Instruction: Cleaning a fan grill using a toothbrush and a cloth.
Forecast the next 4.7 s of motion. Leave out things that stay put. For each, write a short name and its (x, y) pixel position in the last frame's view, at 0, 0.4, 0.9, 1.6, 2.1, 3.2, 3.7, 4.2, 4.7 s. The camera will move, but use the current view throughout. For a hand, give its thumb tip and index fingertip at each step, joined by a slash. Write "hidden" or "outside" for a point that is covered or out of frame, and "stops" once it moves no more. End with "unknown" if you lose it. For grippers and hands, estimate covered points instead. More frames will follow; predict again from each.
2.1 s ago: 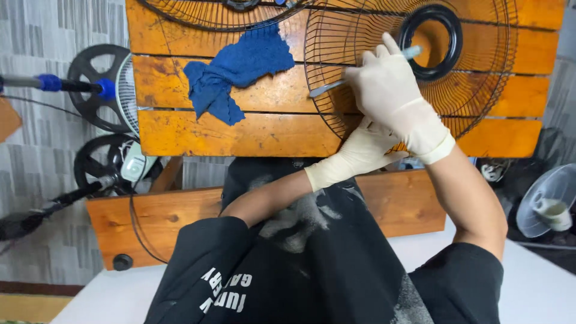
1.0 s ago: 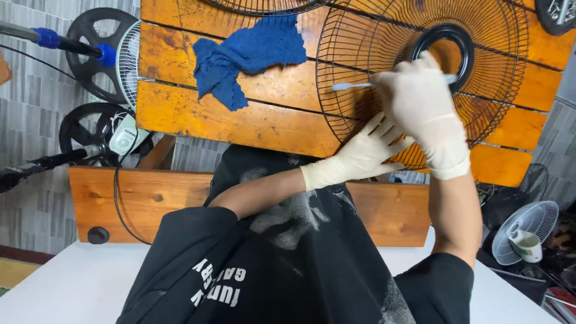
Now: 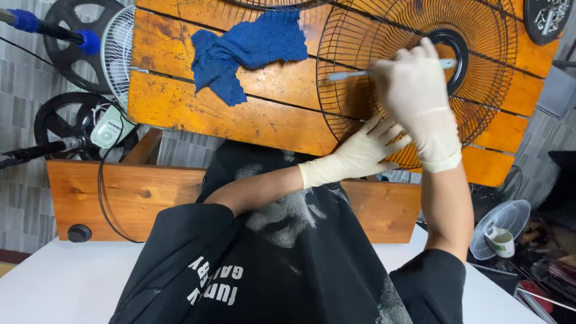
light blue toothbrush: (362, 73) (354, 74) (353, 70) (411, 59) (425, 57) (275, 108) (387, 97) (369, 78) (357, 75)
blue cloth: (240, 52) (240, 52) (240, 52) (240, 52) (240, 52) (265, 79) (249, 57) (236, 72) (236, 72)
black wire fan grill with open center ring: (421, 67) (421, 67) (421, 67) (422, 66) (426, 63) (434, 68) stops
left hand: (397, 167)/(410, 135) (398, 166)/(407, 141) (397, 168)/(405, 140) (384, 170)/(404, 139) (368, 155)/(393, 120) (252, 72)/(261, 66) (260, 74)/(218, 48) (418, 160)/(422, 131) (408, 155)/(421, 127)
right hand: (375, 71)/(370, 69) (365, 74)/(359, 67) (365, 69)/(361, 63) (423, 72)/(418, 68) (433, 72)/(425, 71) (281, 125)/(272, 135) (397, 109)/(397, 99) (386, 81)/(384, 75) (372, 76)/(371, 71)

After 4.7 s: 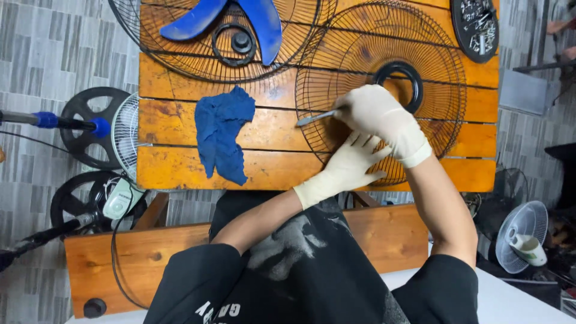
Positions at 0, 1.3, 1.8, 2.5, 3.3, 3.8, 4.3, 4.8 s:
light blue toothbrush: (324, 115) (328, 105) (318, 106) (335, 94) (334, 92) (335, 88) (334, 90) (374, 69)
left hand: (387, 173)/(391, 147) (386, 171)/(389, 137) (386, 175)/(382, 142) (384, 176)/(384, 141) (383, 174)/(382, 141) (386, 175)/(384, 141) (385, 174)/(383, 140) (347, 179)/(369, 157)
right hand: (336, 114)/(335, 110) (338, 104)/(346, 101) (325, 103)/(330, 100) (343, 93)/(351, 91) (346, 91)/(348, 89) (346, 87)/(347, 82) (348, 92)/(342, 86) (382, 84)/(377, 84)

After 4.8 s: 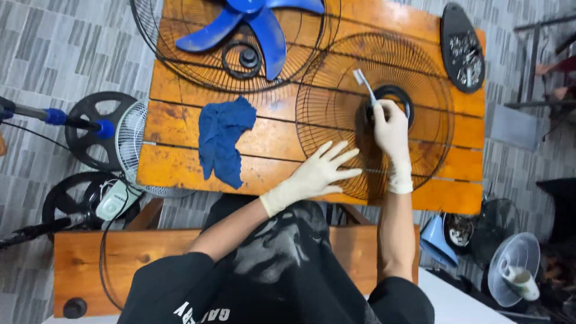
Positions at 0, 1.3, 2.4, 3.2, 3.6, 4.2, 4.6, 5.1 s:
light blue toothbrush: (370, 91) (335, 136) (346, 120) (295, 170) (312, 182) (283, 192) (299, 190) (331, 126)
blue cloth: (223, 139) (223, 139) (223, 139) (228, 139) (272, 158) (275, 158) (255, 146) (250, 143)
left hand: (340, 192)/(362, 171) (382, 203)/(387, 170) (378, 201)/(388, 167) (209, 139)/(209, 150) (260, 108)/(259, 122) (284, 147)/(281, 135) (255, 116)/(250, 106) (372, 187)/(371, 164)
right hand: (377, 105)/(372, 104) (347, 138)/(349, 135) (359, 121)/(360, 117) (294, 185)/(291, 174) (301, 196)/(294, 199) (285, 174)/(279, 212) (312, 201)/(305, 209) (343, 131)/(349, 126)

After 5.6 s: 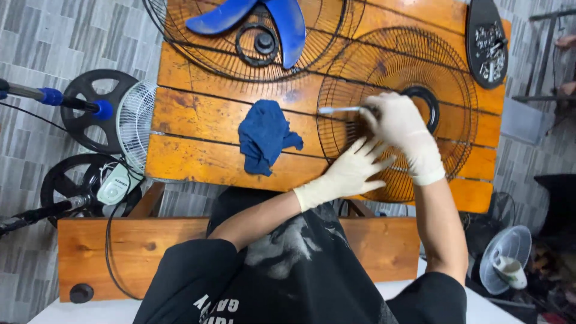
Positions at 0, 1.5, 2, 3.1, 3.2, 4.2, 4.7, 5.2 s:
light blue toothbrush: (347, 109) (352, 98) (357, 94) (357, 87) (361, 88) (367, 83) (369, 79) (368, 72)
right hand: (361, 112)/(365, 108) (364, 103)/(363, 97) (370, 101)/(369, 94) (369, 94)/(368, 89) (375, 94)/(374, 89) (378, 93)/(380, 88) (378, 89)/(379, 86) (373, 82)/(373, 80)

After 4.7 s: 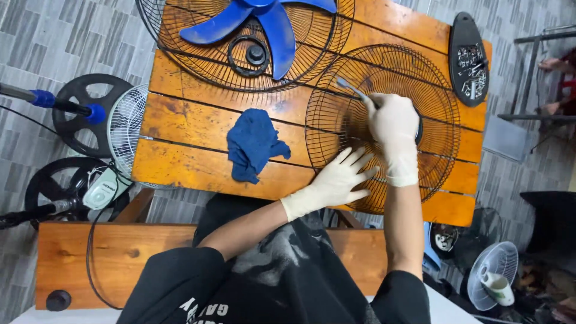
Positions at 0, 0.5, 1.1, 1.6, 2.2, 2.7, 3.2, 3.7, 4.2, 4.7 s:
light blue toothbrush: (357, 92) (357, 85) (358, 73) (367, 74) (358, 80) (367, 79) (372, 80) (368, 63) (389, 84) (376, 63)
right hand: (366, 101)/(367, 98) (361, 94)/(361, 93) (364, 83)/(361, 90) (383, 84)/(375, 91) (365, 90)/(364, 92) (371, 90)/(372, 88) (378, 89)/(380, 83) (371, 70)/(371, 72) (390, 92)/(394, 93) (379, 71)/(381, 70)

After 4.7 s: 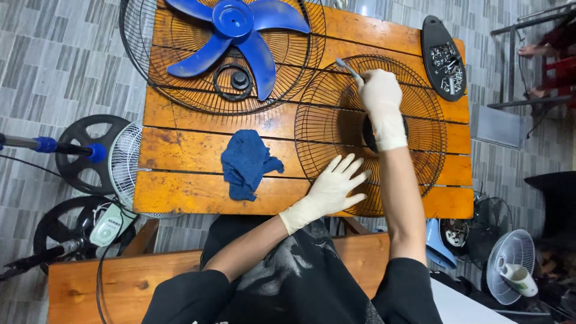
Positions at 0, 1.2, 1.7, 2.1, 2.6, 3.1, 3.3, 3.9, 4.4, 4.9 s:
light blue toothbrush: (353, 73) (364, 93) (360, 90) (355, 86) (362, 89) (365, 91) (358, 86) (360, 88) (360, 78) (365, 51)
right hand: (356, 79)/(359, 78) (371, 105)/(371, 98) (367, 101)/(368, 95) (361, 95)/(360, 89) (368, 102)/(368, 94) (373, 101)/(373, 95) (364, 96)/(364, 89) (365, 96)/(367, 92) (367, 85)/(366, 81) (348, 78)/(364, 80)

